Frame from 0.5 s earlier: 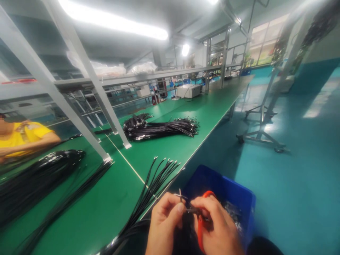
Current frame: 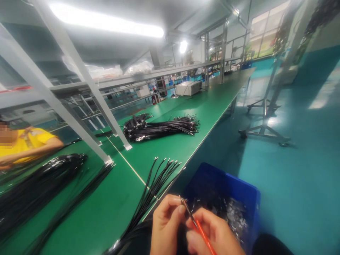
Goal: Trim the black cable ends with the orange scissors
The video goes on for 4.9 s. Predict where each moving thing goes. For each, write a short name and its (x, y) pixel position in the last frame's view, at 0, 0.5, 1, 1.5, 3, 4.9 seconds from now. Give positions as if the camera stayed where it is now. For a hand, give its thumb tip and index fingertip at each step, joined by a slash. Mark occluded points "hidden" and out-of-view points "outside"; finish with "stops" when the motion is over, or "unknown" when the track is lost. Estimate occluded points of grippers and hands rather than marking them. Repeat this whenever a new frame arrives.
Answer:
orange scissors: (199, 227) (201, 224) (207, 222) (204, 224) (223, 214) (209, 222)
black cable: (182, 201) (186, 200) (186, 198) (190, 201) (198, 204) (189, 205)
left hand: (207, 206)/(207, 209) (210, 206)/(211, 208) (211, 203)/(212, 206) (212, 205)/(214, 209) (216, 206)/(220, 213) (212, 209)/(210, 215)
right hand: (208, 234)/(210, 227) (208, 228)/(212, 224) (212, 230)/(219, 226) (213, 228)/(219, 225) (226, 211)/(234, 200) (230, 219)/(219, 226)

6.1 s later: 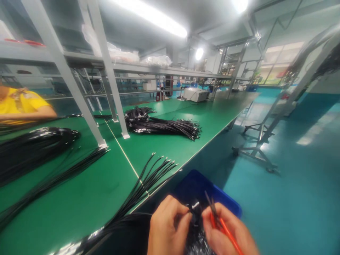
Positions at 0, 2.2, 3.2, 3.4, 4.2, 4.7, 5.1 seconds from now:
orange scissors: (219, 221) (214, 227) (222, 223) (221, 224) (211, 222) (210, 223) (208, 218)
black cable: (192, 208) (134, 178) hidden hidden hidden hidden hidden
black cable: hidden (190, 201) (197, 200) (196, 209) (190, 210) (187, 210) (186, 206)
left hand: (209, 214)/(213, 221) (154, 183)/(157, 188) (215, 209)/(221, 205) (214, 215)/(216, 216) (215, 214)/(214, 218) (212, 206)/(212, 216) (204, 206)/(202, 209)
right hand: (227, 228)/(224, 220) (210, 212)/(214, 201) (226, 204)/(229, 201) (226, 207)/(231, 201) (219, 207)/(220, 203) (217, 208)/(219, 205) (218, 207)/(217, 202)

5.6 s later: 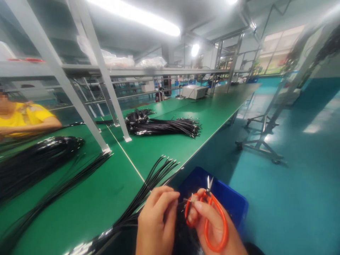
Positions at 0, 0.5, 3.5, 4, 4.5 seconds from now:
orange scissors: (211, 211) (207, 206) hidden hidden hidden
left hand: (200, 203)/(208, 200) (211, 208)/(209, 214) (209, 201)/(207, 206) (208, 203)/(210, 209) (209, 203)/(212, 208)
right hand: (218, 200)/(220, 195) (214, 194)/(218, 192) unknown

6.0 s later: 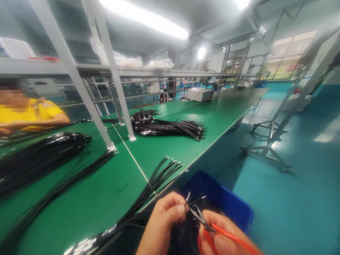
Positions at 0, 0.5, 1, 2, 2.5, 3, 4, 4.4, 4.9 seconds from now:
orange scissors: (210, 229) (210, 223) (233, 213) (246, 207) hidden hidden (217, 217) (213, 218) (213, 216)
black cable: (187, 202) (190, 205) (196, 207) (172, 180) hidden hidden hidden hidden hidden
black cable: hidden hidden hidden (183, 201) (192, 211) (222, 231) (197, 211) (194, 208) (192, 209)
left hand: (210, 207)/(208, 211) (214, 209)/(209, 215) (212, 210)/(215, 214) (187, 192)/(191, 192) (205, 212)/(211, 211) (239, 235)/(243, 229) (224, 216)/(216, 221) (218, 206)/(217, 218) (212, 204)/(210, 208)
right hand: (238, 235)/(225, 235) (230, 229)/(221, 229) (264, 220)/(248, 218) (252, 192)/(253, 191) unknown

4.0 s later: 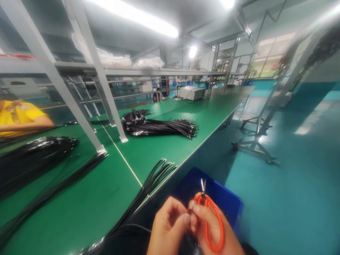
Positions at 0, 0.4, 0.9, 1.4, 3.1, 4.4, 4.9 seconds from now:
orange scissors: (208, 215) (204, 217) (204, 215) (204, 212) (191, 224) (194, 222) (201, 210)
black cable: (190, 211) (187, 208) (184, 209) (183, 206) (179, 201) (182, 200) (185, 207)
left hand: (215, 213)/(208, 219) (209, 204)/(208, 216) (203, 203)/(201, 207) (201, 209)/(205, 207) (202, 208)/(202, 212) (203, 205)/(206, 211) (208, 210)/(209, 217)
right hand: (216, 202)/(219, 201) (210, 205)/(214, 203) (212, 203)/(214, 202) (213, 201)/(215, 201) (197, 228)/(201, 225) (203, 232)/(210, 231) (207, 195)/(214, 193)

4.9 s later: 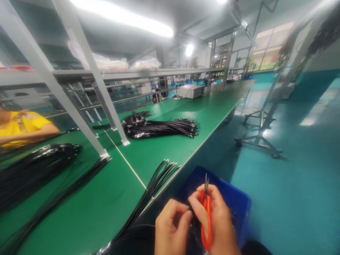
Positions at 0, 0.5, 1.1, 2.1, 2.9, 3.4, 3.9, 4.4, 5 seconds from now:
orange scissors: (206, 211) (207, 215) (209, 223) (217, 225) (234, 207) (219, 208) (224, 212) (217, 212) (210, 215)
black cable: (190, 208) (187, 205) (184, 206) (184, 206) (150, 194) hidden hidden hidden hidden
black cable: hidden hidden hidden hidden hidden (164, 175) (199, 206) (197, 210) (189, 213)
left hand: (214, 210)/(215, 218) (212, 210)/(206, 218) (206, 208)/(203, 215) (206, 210)/(204, 214) (176, 205)/(179, 204) (183, 187)/(183, 180) (222, 211)/(219, 221) (221, 214)/(214, 219) (211, 201)/(209, 211)
right hand: (211, 195)/(219, 193) (212, 203)/(219, 198) (229, 230)/(217, 221) (250, 235)/(227, 224) (251, 201)/(238, 192) (229, 200)/(228, 195) (228, 202)/(236, 194) (224, 200)/(226, 196) (217, 202)/(220, 197)

